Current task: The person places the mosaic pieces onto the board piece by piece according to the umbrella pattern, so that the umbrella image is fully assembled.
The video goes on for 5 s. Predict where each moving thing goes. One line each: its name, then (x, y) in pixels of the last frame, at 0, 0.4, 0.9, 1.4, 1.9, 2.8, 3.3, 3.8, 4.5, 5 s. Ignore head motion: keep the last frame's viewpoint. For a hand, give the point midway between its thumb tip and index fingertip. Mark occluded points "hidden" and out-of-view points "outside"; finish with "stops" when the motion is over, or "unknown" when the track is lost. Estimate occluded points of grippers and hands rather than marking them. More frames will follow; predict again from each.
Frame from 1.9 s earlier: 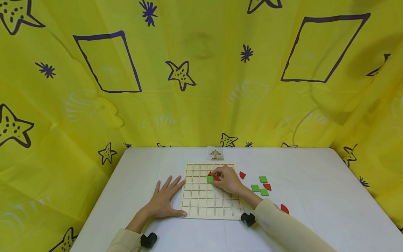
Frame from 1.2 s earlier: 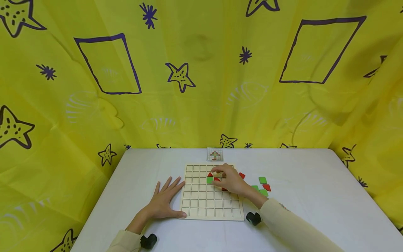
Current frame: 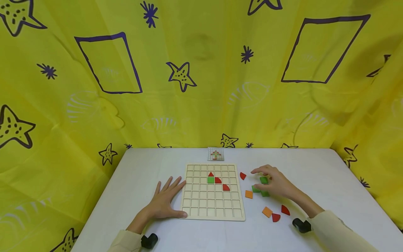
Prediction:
green square mosaic tile: (255, 189) (255, 188) (255, 189) (256, 188) (255, 183) (238, 178) (220, 180) (213, 184) stops
right hand: (256, 181) (259, 189) (260, 191) (260, 191) (259, 186) (241, 181) (223, 182) (215, 186) stops

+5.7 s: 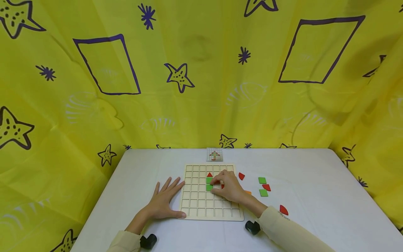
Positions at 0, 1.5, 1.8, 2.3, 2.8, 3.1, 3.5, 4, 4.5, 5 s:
green square mosaic tile: (262, 181) (262, 181) (262, 181) (262, 181) (263, 181) (263, 181) (262, 181) (259, 179) (245, 178) (230, 178)
right hand: (213, 189) (258, 177) (261, 180) (265, 183) (267, 182) (267, 183) (266, 183) (263, 180) (249, 180) (234, 181)

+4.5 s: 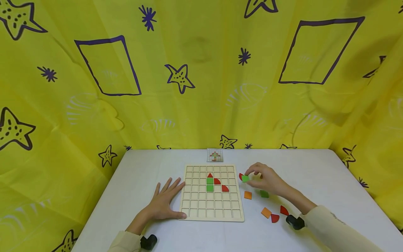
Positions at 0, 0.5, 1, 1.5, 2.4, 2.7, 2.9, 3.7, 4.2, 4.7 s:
green square mosaic tile: (246, 178) (230, 179) (221, 183) (218, 187) stops
right hand: (250, 181) (234, 181) (223, 186) (221, 189) (221, 190) (222, 188) (226, 186) (258, 183) (268, 185) (268, 191)

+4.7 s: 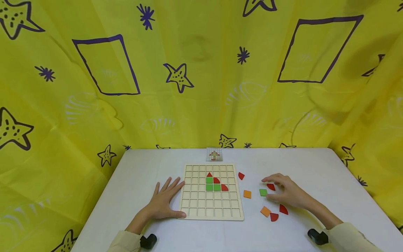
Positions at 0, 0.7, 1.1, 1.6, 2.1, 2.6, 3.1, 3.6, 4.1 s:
green square mosaic tile: (263, 193) (263, 192) (263, 192) (264, 192) (263, 185) (254, 175) (235, 172) (217, 175) (207, 179)
right hand: (267, 190) (269, 194) (268, 194) (268, 194) (267, 187) (260, 177) (240, 174) (220, 177) (210, 181)

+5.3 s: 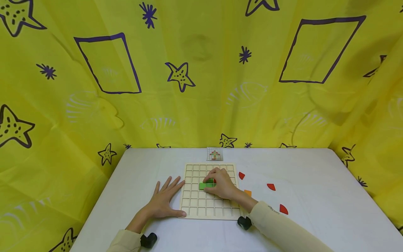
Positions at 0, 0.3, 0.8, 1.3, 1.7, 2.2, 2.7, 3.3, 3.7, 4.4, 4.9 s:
right hand: (206, 188) (206, 188) (206, 188) (206, 186) (212, 184) (237, 181) (263, 182) (274, 187) stops

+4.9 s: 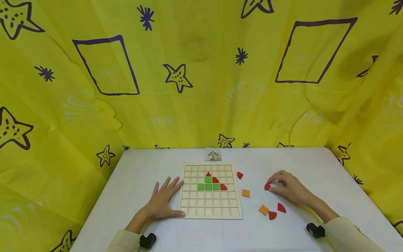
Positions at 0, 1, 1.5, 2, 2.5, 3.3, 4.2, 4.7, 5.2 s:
red quarter-circle mosaic tile: (267, 186) (243, 171) (223, 170) (208, 174) (202, 178) stops
right hand: (272, 187) (248, 172) (227, 173) (212, 176) (205, 180) stops

